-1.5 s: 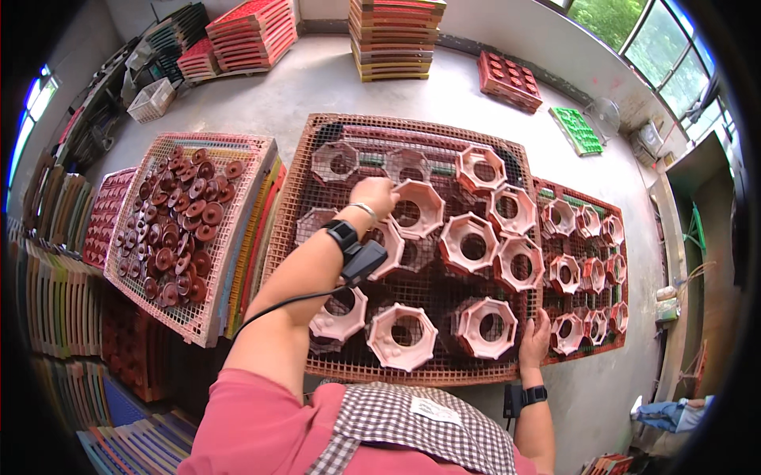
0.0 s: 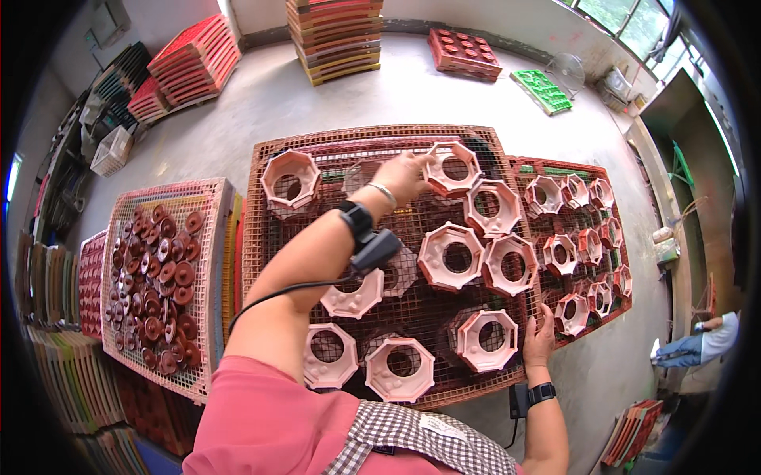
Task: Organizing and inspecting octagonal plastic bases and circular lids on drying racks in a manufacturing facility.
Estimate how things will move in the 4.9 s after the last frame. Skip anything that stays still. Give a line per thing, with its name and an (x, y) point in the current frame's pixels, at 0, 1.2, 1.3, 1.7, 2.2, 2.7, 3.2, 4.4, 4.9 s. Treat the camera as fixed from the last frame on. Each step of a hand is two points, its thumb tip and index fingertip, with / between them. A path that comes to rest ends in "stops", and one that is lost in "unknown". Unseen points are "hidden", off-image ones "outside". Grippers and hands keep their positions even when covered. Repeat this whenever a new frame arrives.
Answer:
pink octagonal plastic base: (451, 167) (373, 168) stops
pink octagonal plastic base: (491, 208) (491, 208) (490, 207) (499, 196) (456, 161) (462, 165) stops
pink octagonal plastic base: (451, 256) (451, 256) (451, 256) (451, 256) (451, 256) (450, 255) (435, 238) (396, 234) (395, 234)
pink octagonal plastic base: (352, 289) (352, 289) (352, 289) (352, 289) (352, 289) (352, 289) hidden (293, 254) (292, 258)
left hand: (426, 186)/(425, 160) (463, 190)/(449, 180) (473, 198)/(461, 193) (474, 183)/(472, 190) (431, 156)/(422, 155) (442, 231)/(432, 226) (423, 213)/(414, 208) (273, 236)/(272, 227) (375, 264)/(374, 241)
right hand: (532, 320)/(544, 305) (529, 318)/(542, 305) (529, 319)/(541, 306) (528, 320)/(541, 306) (526, 319)/(539, 305) (529, 317)/(541, 304) (528, 316)/(541, 303) (533, 312)/(544, 299) (531, 259)/(531, 261)

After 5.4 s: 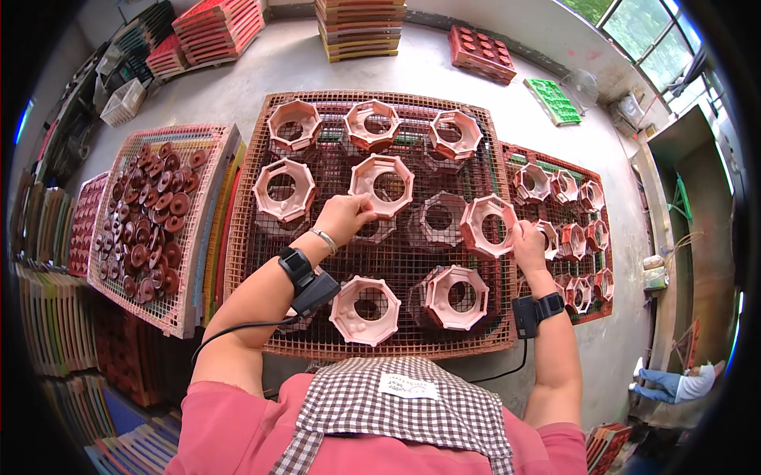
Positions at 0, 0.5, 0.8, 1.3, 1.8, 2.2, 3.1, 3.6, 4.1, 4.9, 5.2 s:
pink octagonal plastic base: (382, 185) (372, 198) (373, 197) (373, 197) (373, 197) (373, 197) (373, 197) (373, 197) (374, 196) (367, 209) (367, 209)
pink octagonal plastic base: (489, 226) (456, 196) (455, 195) (455, 195) (455, 195) (455, 195) (455, 195) (455, 195) (455, 195) (460, 193) (453, 203)
pink octagonal plastic base: (295, 294) (295, 294) (295, 294) (295, 294) (295, 294) (295, 294) (277, 277) stops
pink octagonal plastic base: (365, 310) (365, 310) (365, 310) (368, 312) (375, 302) (385, 290) (392, 288) (365, 293) stops
pink octagonal plastic base: (455, 297) (455, 297) (455, 297) (458, 298) (468, 282) (463, 285) (453, 287) stops
left hand: (374, 214)/(368, 212) (366, 226)/(360, 221) (361, 248)/(356, 233) (364, 285)/(363, 279) (372, 272)/(372, 269) (377, 262)/(374, 259) (256, 256)/(256, 252) (256, 265)/(255, 261) (235, 262)/(232, 256) (227, 280)/(227, 277) (230, 283)/(228, 278)
right hand: (516, 224)/(513, 230) (484, 192)/(484, 200) (484, 216)/(486, 225) (485, 288)/(484, 284) (493, 278)/(492, 273) (491, 281)/(491, 278) (409, 265)/(415, 264) (387, 265)/(392, 255) (384, 228)/(390, 222) (454, 222)/(457, 218) (449, 233)/(452, 229)

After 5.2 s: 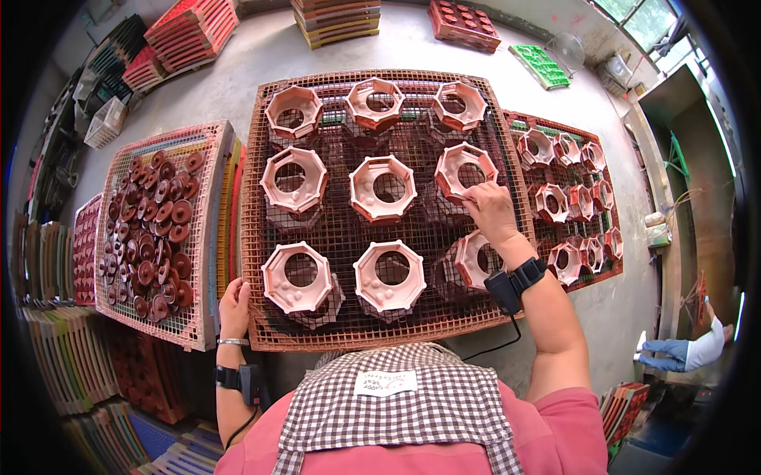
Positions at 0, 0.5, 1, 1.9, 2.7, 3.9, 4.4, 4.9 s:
pink octagonal plastic base: (389, 275) (389, 275) (387, 273) (398, 288) (398, 288) (398, 288) (398, 288) (389, 288)
left hand: (246, 284)/(243, 279) (266, 280)/(264, 263) (380, 317)/(385, 302) (331, 304)/(325, 292) (278, 288)/(268, 273) (269, 173)/(265, 181) (243, 180)/(235, 186) (226, 233)/(241, 253)
right hand: (466, 203)/(468, 198) (501, 241)/(508, 231) (506, 254)/(508, 256) (525, 250)/(524, 245) (531, 251)/(536, 240) (529, 256)/(536, 246) (528, 256)/(531, 249) (528, 247)/(523, 259)

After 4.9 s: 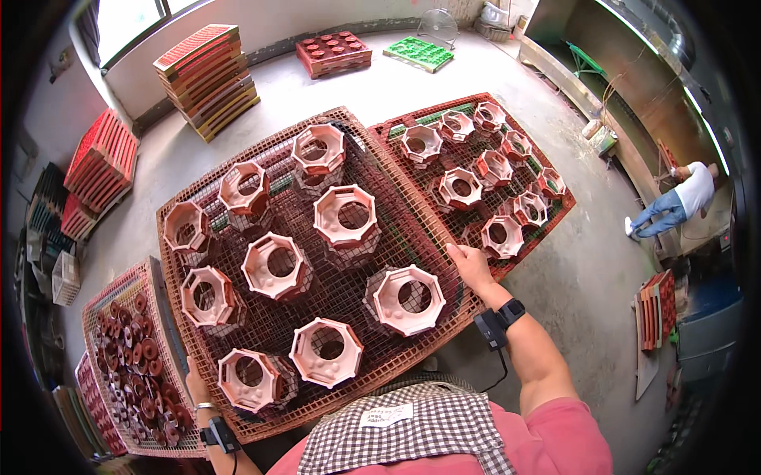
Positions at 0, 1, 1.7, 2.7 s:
pink octagonal plastic base: (187, 228) (204, 204) (207, 216) (215, 216)
pink octagonal plastic base: (244, 188) (268, 167) (266, 180) (271, 184)
pink octagonal plastic base: (319, 148) (360, 128) (346, 141) (352, 142)
pink octagonal plastic base: (276, 265) (300, 248) (301, 253) (312, 248)
pink octagonal plastic base: (346, 215) (387, 200) (375, 206) (386, 197)
pink octagonal plastic base: (209, 297) (231, 264) (237, 277) (248, 271)
pink octagonal plastic base: (249, 379) (263, 353) (272, 353) (290, 340)
pink octagonal plastic base: (326, 351) (356, 330) (355, 324) (375, 305)
pink octagonal plastic base: (408, 299) (443, 295) (429, 287) (438, 271)
brown mesh drying tray: (291, 271) (309, 264) stops
left hand: (187, 356)/(208, 367) (207, 328)/(220, 329) (215, 333)/(230, 346) (238, 352)/(250, 355)
right hand: (450, 246)/(454, 257) (486, 252)/(479, 260) (468, 245)/(465, 251) (476, 245)/(471, 251)

